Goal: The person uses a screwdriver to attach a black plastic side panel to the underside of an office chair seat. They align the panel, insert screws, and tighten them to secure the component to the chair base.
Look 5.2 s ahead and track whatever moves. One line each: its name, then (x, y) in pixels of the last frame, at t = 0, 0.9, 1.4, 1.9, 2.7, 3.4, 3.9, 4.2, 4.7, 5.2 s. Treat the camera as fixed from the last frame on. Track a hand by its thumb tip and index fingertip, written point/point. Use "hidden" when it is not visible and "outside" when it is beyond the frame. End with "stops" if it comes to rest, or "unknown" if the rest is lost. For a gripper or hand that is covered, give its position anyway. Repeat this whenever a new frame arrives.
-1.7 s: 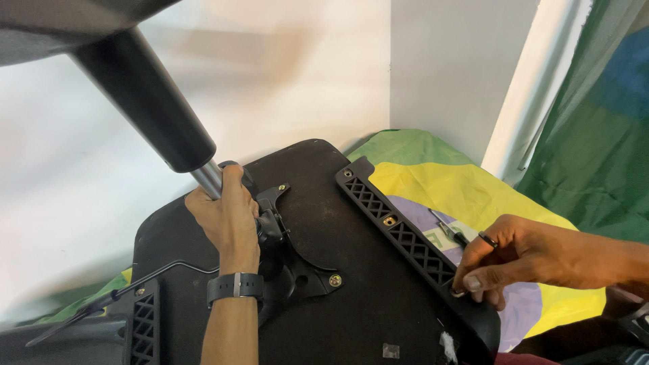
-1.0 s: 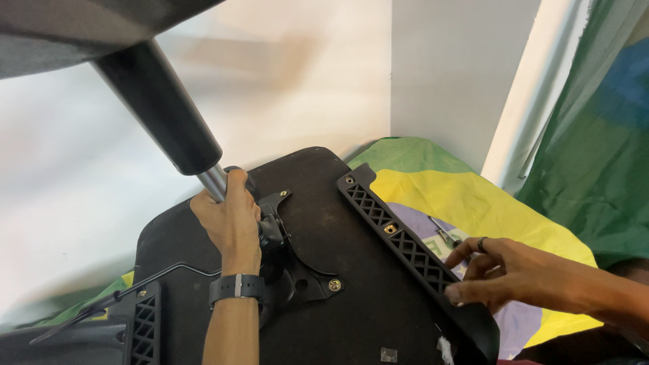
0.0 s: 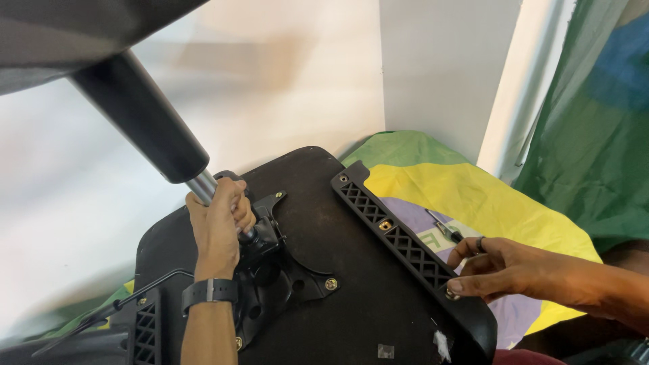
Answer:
black plastic lattice side panel: (410, 251) (410, 251) (404, 250) (405, 249) (419, 241) (422, 239) (426, 239) (428, 239) (418, 243) (418, 248)
brass screw: (452, 292) (449, 290) (449, 290) (444, 288) (462, 278) (465, 277) (471, 276) (472, 279) (459, 279) (458, 282)
left hand: (240, 180)/(224, 204) (177, 176)/(226, 203) (158, 185)/(217, 202) (160, 183)/(218, 204) (166, 180)/(220, 200) (173, 176)/(227, 205) (177, 176)/(229, 202) (177, 174)/(231, 202) stops
right hand: (453, 285)/(452, 268) (396, 213)/(401, 221) (339, 205)/(344, 205) (444, 298)/(461, 274) (475, 268)/(474, 269) (465, 266)/(473, 265) (466, 268)/(471, 266) (468, 275)/(470, 271) (454, 277)/(458, 262) (452, 286)/(460, 268)

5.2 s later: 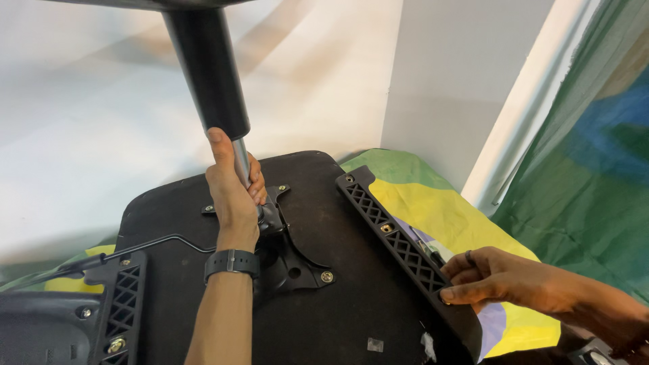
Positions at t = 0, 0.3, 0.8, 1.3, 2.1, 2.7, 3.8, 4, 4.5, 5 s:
large black-handled screwdriver: hidden hidden hidden hidden hidden hidden (490, 199) (488, 204) (478, 213) (477, 215)
left hand: (210, 136)/(248, 178) (206, 140)/(247, 174) (209, 138)/(247, 177) (235, 137)/(247, 178) (243, 136)/(251, 177) (236, 140)/(247, 180) (241, 137)/(249, 179) stops
right hand: (443, 288)/(449, 277) (447, 294)/(450, 269) (454, 255)/(455, 259) (433, 253)/(434, 245) (435, 265)/(438, 258) (418, 261)/(415, 251) (479, 222)/(463, 196) (473, 228)/(459, 205) (471, 245)/(462, 185) (471, 253)/(477, 167)

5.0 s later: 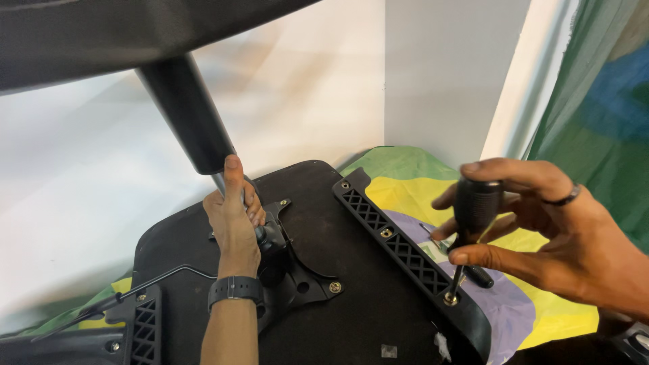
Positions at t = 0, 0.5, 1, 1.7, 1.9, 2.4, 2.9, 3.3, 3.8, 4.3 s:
large black-handled screwdriver: (473, 223) (480, 227) (466, 228) (470, 221) (479, 226) (502, 220) (511, 215) (496, 218) (498, 212) (500, 214)
right hand: (471, 262)/(466, 174) (493, 256)/(474, 177) (469, 260)/(449, 182) (488, 217)/(454, 157) (484, 230)/(469, 166) (528, 220)/(502, 158) (529, 214)/(512, 143) (499, 216)/(493, 162) (521, 204)/(500, 152) (520, 213)/(501, 155)

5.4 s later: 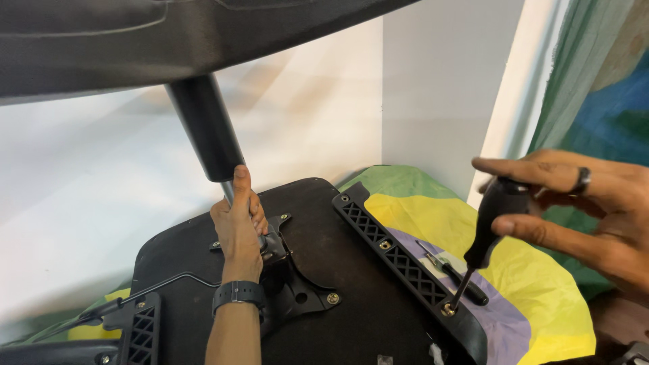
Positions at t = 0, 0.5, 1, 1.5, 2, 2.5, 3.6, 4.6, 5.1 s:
large black-handled screwdriver: (489, 231) (481, 229) (481, 238) (503, 239) (494, 232) (499, 236) (472, 221) stops
brass screw: (448, 309) (447, 307) (446, 308) (450, 309) (451, 307) (444, 302) (437, 292) stops
right hand: (508, 227)/(482, 172) (477, 223)/(465, 170) (474, 233)/(464, 185) (497, 232)/(486, 187) (489, 221)/(482, 175) (493, 228)/(485, 181) (476, 217)/(463, 166) (465, 218)/(458, 170) (475, 210)/(461, 165)

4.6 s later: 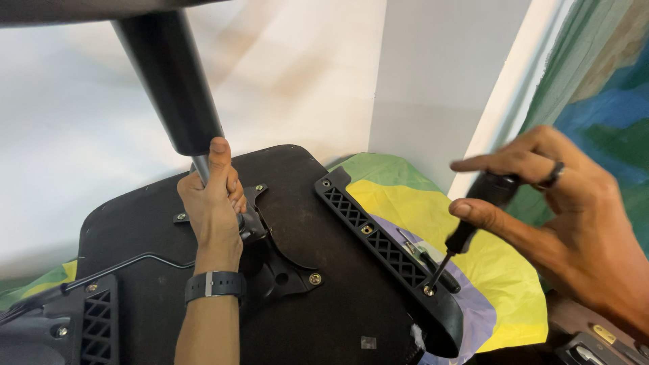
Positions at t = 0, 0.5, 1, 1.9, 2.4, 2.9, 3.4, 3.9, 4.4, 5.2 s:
large black-handled screwdriver: (473, 221) (473, 220) (479, 228) (474, 221) (472, 229) (477, 236) (475, 232) (483, 233) (474, 232) (474, 232)
left hand: (219, 143)/(229, 190) (217, 143)/(227, 189) (189, 143)/(223, 185) (175, 147)/(227, 184) (176, 146)/(228, 185) stops
right hand: (467, 215)/(465, 164) (479, 208)/(469, 158) (472, 221)/(470, 177) (483, 218)/(466, 154) (471, 232)/(462, 166) (475, 239)/(471, 177) (469, 223)/(469, 174) (482, 229)/(483, 175) (464, 224)/(468, 176) (482, 234)/(468, 170)

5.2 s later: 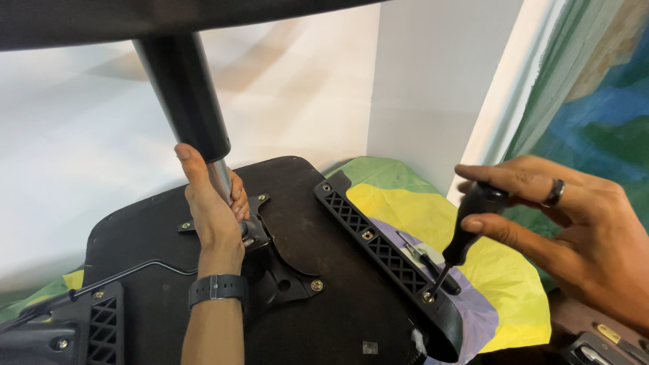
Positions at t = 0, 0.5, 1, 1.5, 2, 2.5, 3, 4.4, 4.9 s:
large black-handled screwdriver: (467, 231) (462, 232) (481, 230) (466, 238) (463, 230) (478, 240) (470, 242) (460, 232) (462, 231)
right hand: (475, 233)/(459, 171) (458, 225)/(453, 169) (468, 223)/(468, 173) (462, 234)/(460, 193) (463, 225)/(456, 173) (526, 231)/(481, 204) (521, 232)/(473, 219) (476, 234)/(451, 180) (480, 233)/(457, 174)

